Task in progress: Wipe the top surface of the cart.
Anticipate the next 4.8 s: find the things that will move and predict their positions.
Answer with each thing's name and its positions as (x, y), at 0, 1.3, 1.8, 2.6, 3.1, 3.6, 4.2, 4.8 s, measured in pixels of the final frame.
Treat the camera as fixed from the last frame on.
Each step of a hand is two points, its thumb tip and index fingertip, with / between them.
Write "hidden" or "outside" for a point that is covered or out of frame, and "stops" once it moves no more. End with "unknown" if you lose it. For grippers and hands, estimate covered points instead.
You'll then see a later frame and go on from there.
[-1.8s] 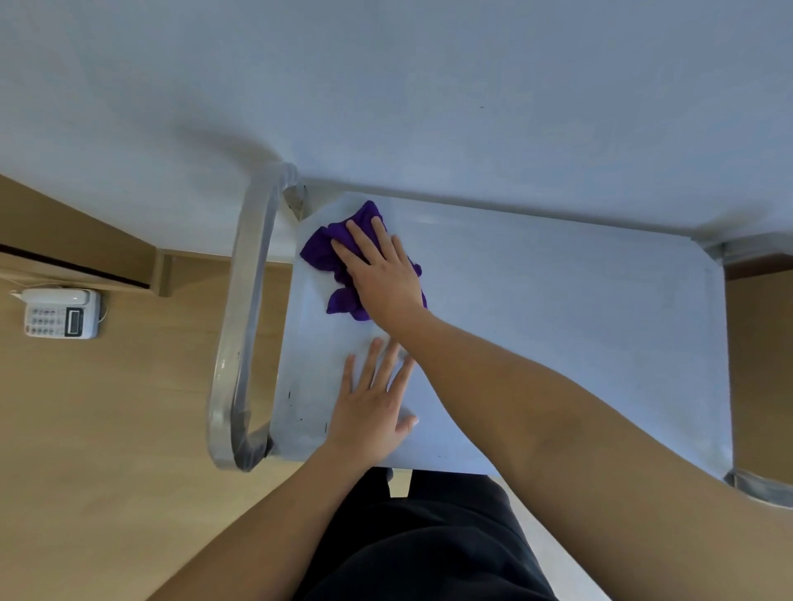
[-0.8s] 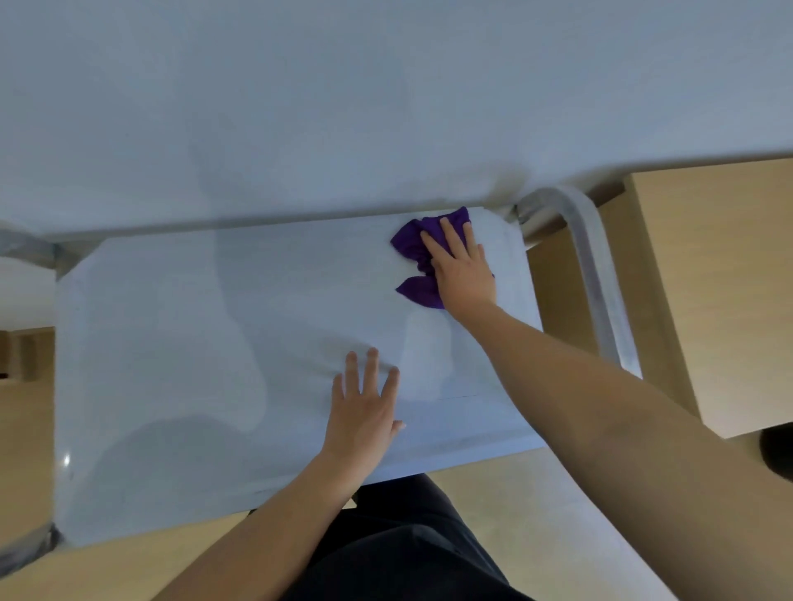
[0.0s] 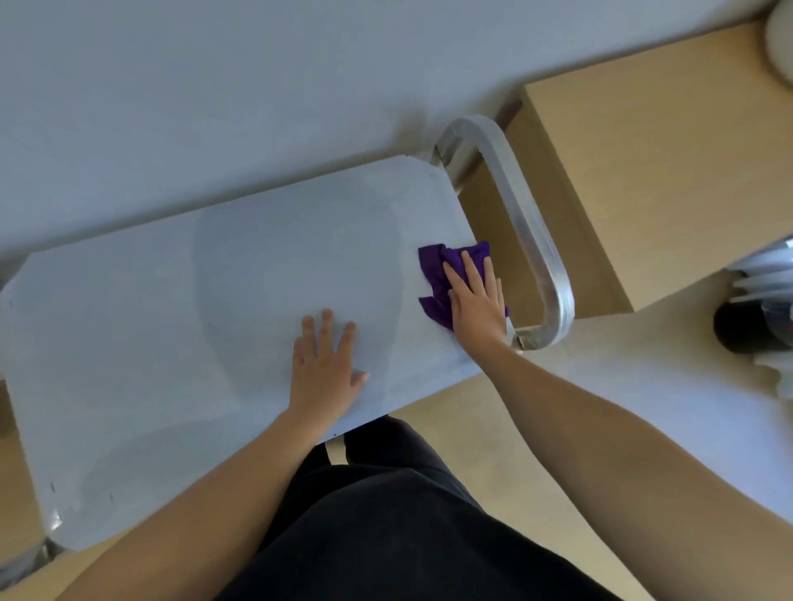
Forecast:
purple cloth: (456, 283) (402, 335) (434, 285) (413, 218) (268, 313) (185, 358) (213, 280) (165, 271)
left hand: (365, 367)/(347, 318) (241, 436)/(246, 398) (303, 396)/(306, 361) (308, 388)/(310, 352) (214, 441)/(213, 401) (141, 492)/(141, 446) (122, 498)/(129, 451) (116, 495)/(127, 449)
right hand: (456, 290)/(451, 264) (384, 340)/(391, 308) (433, 293)/(427, 265) (406, 217)/(400, 196) (270, 336)/(241, 304) (177, 409)/(150, 350) (196, 288)/(189, 251) (159, 285)/(137, 243)

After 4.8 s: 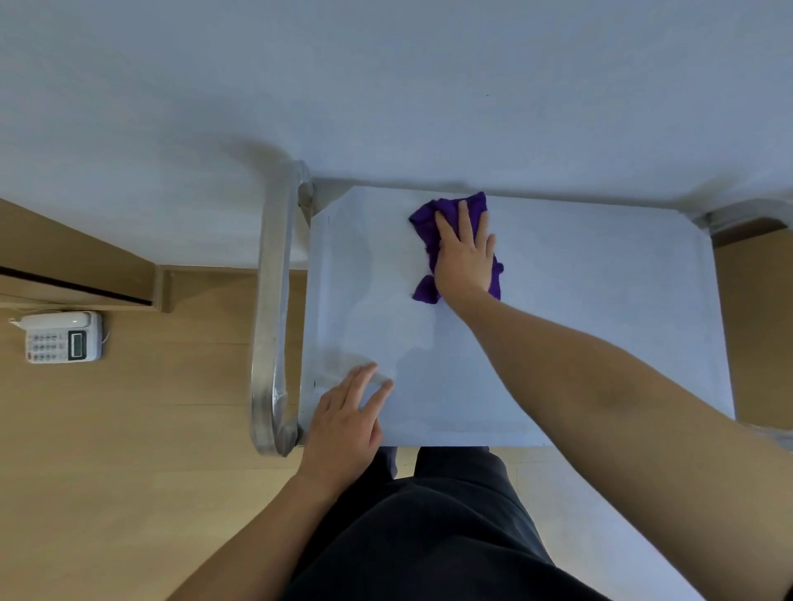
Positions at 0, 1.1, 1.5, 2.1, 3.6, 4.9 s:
purple cloth: (455, 244) (534, 361) (624, 382) (692, 401) (364, 394) (475, 419)
left hand: (371, 419)/(386, 383) (473, 446)/(489, 414) (566, 454)/(576, 423) (535, 465)/(541, 425) (351, 409)/(337, 383) (458, 415)/(457, 394)
right hand: (444, 253)/(444, 212) (524, 380)/(527, 334) (619, 400)/(620, 356) (689, 407)/(688, 372) (378, 386)/(397, 370) (485, 421)/(485, 383)

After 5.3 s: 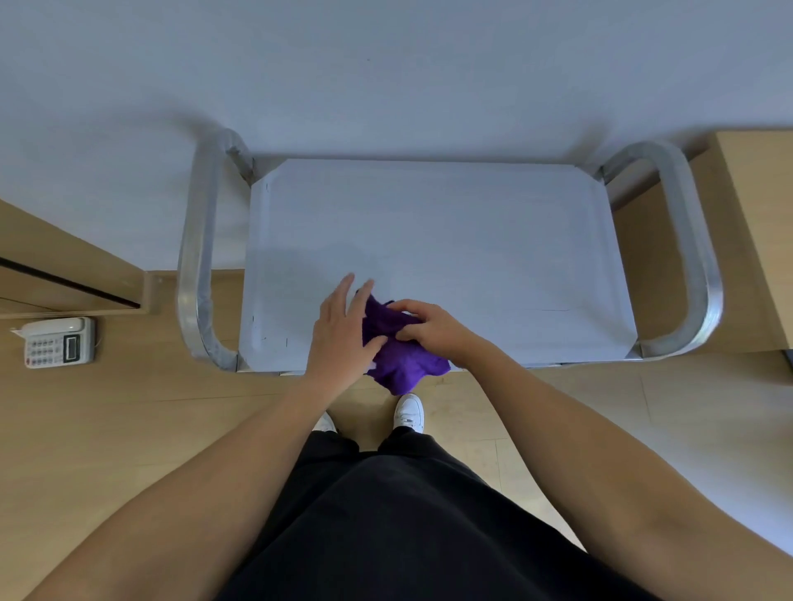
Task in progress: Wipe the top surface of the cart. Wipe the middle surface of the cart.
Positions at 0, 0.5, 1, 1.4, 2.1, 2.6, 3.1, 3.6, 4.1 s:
purple cloth: (399, 346) (386, 281) (388, 310) (387, 308) (363, 364) (337, 447) (326, 350) (297, 342) (300, 342)
left hand: (381, 336)/(369, 285) (359, 296)/(360, 280) (354, 351)/(359, 330) (361, 338)/(368, 320) (319, 411)/(326, 396) (287, 458)/(299, 440) (297, 381)/(301, 373) (296, 381)/(301, 374) (294, 387)/(301, 375)
right hand: (401, 334)/(382, 312) (411, 291)/(408, 273) (404, 323)/(406, 304) (402, 302)/(404, 287) (360, 361)/(375, 352) (333, 444)/(349, 436) (323, 353)/(337, 341) (290, 345)/(286, 322) (308, 344)/(293, 334)

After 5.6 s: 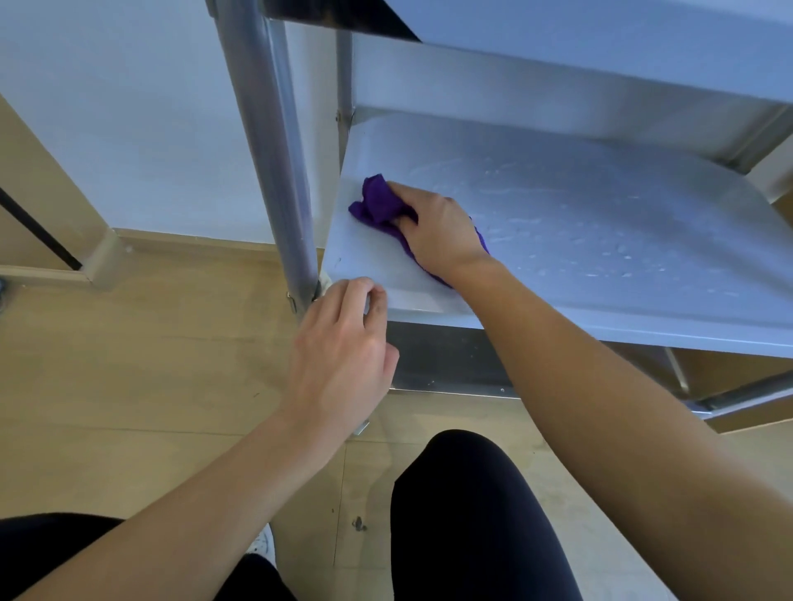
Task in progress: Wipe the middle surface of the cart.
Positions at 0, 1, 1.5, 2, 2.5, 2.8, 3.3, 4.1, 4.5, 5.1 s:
purple cloth: (389, 213) (396, 218) (442, 221) (406, 216) (399, 205) (463, 175) (409, 162) (408, 138) (405, 163) (422, 227)
left hand: (366, 341)/(368, 304) (379, 328)/(375, 299) (404, 318)/(398, 303) (415, 299)/(404, 301) (405, 280)/(404, 281) (401, 275)/(411, 272) (398, 279)/(410, 275) (411, 278)/(417, 268) (402, 290)/(412, 285) (402, 293)/(408, 284)
right hand: (402, 214)/(383, 196) (397, 223)/(375, 196) (458, 224)/(434, 193) (412, 218)/(390, 189) (406, 208)/(384, 180) (470, 174)/(457, 150) (415, 159)/(397, 136) (414, 138)/(404, 118) (421, 170)/(397, 146) (435, 238)/(411, 206)

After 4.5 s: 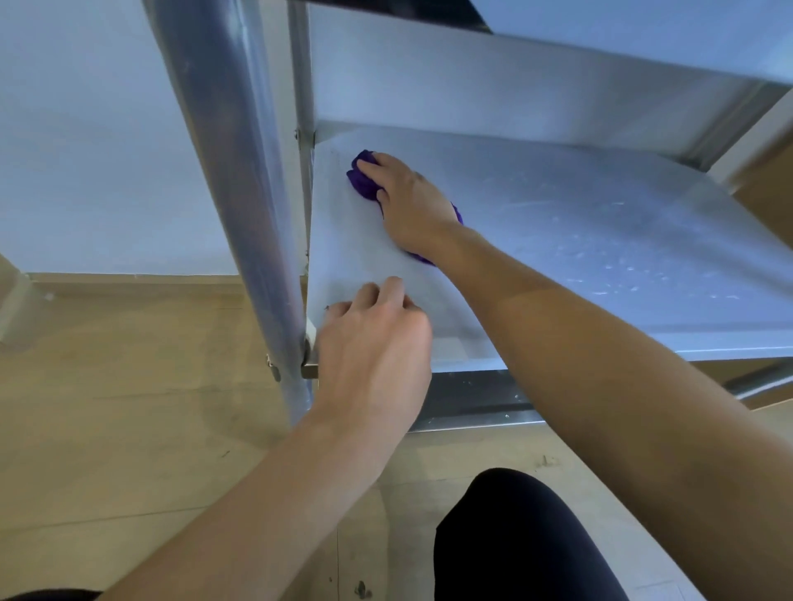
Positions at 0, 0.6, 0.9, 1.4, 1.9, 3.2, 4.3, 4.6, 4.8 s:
purple cloth: (375, 185) (406, 259) (417, 258) (579, 253) (699, 259) (661, 243) (708, 248) (772, 254) (723, 224)
left hand: (393, 338)/(403, 329) (392, 341)/(398, 328) (437, 323)/(431, 317) (574, 343)/(570, 343) (654, 331)/(652, 327) (672, 336)/(675, 329) (671, 337)/(662, 322) stops
right hand: (394, 191)/(364, 166) (422, 272)/(391, 236) (443, 270)/(412, 231) (597, 265)/(576, 228) (718, 269)/(699, 234) (676, 253)/(651, 216) (730, 257)/(703, 224) (782, 248)/(758, 227) (719, 212)/(702, 215)

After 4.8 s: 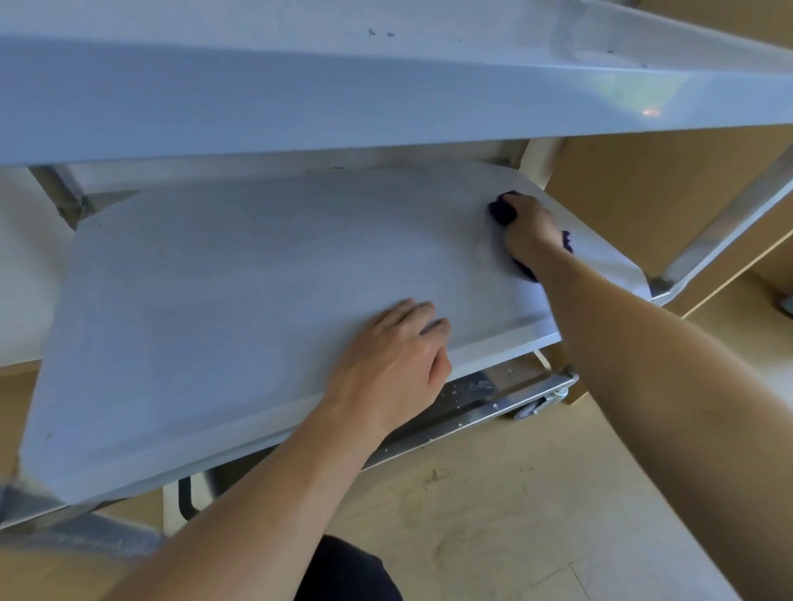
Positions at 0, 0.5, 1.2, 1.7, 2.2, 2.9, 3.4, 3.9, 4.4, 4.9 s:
purple cloth: (512, 217) (485, 218) (389, 225) (516, 237) (415, 240) (273, 232) (393, 209) (237, 220) (227, 192) (272, 229)
left hand: (433, 347)/(436, 331) (431, 348)/(434, 332) (433, 347)/(436, 324) (434, 343)/(431, 336) (429, 337)/(431, 326) (231, 328)/(253, 312) (223, 324)/(249, 308) (215, 316)/(240, 301) (225, 316)/(246, 301) (222, 312)/(244, 301)
right hand: (503, 207)/(495, 212) (485, 215)/(474, 199) (411, 231)/(381, 213) (529, 246)/(507, 216) (431, 250)/(402, 217) (283, 244)/(253, 209) (405, 217)/(384, 186) (262, 223)/(223, 205) (225, 191)/(210, 172) (295, 237)/(262, 215)

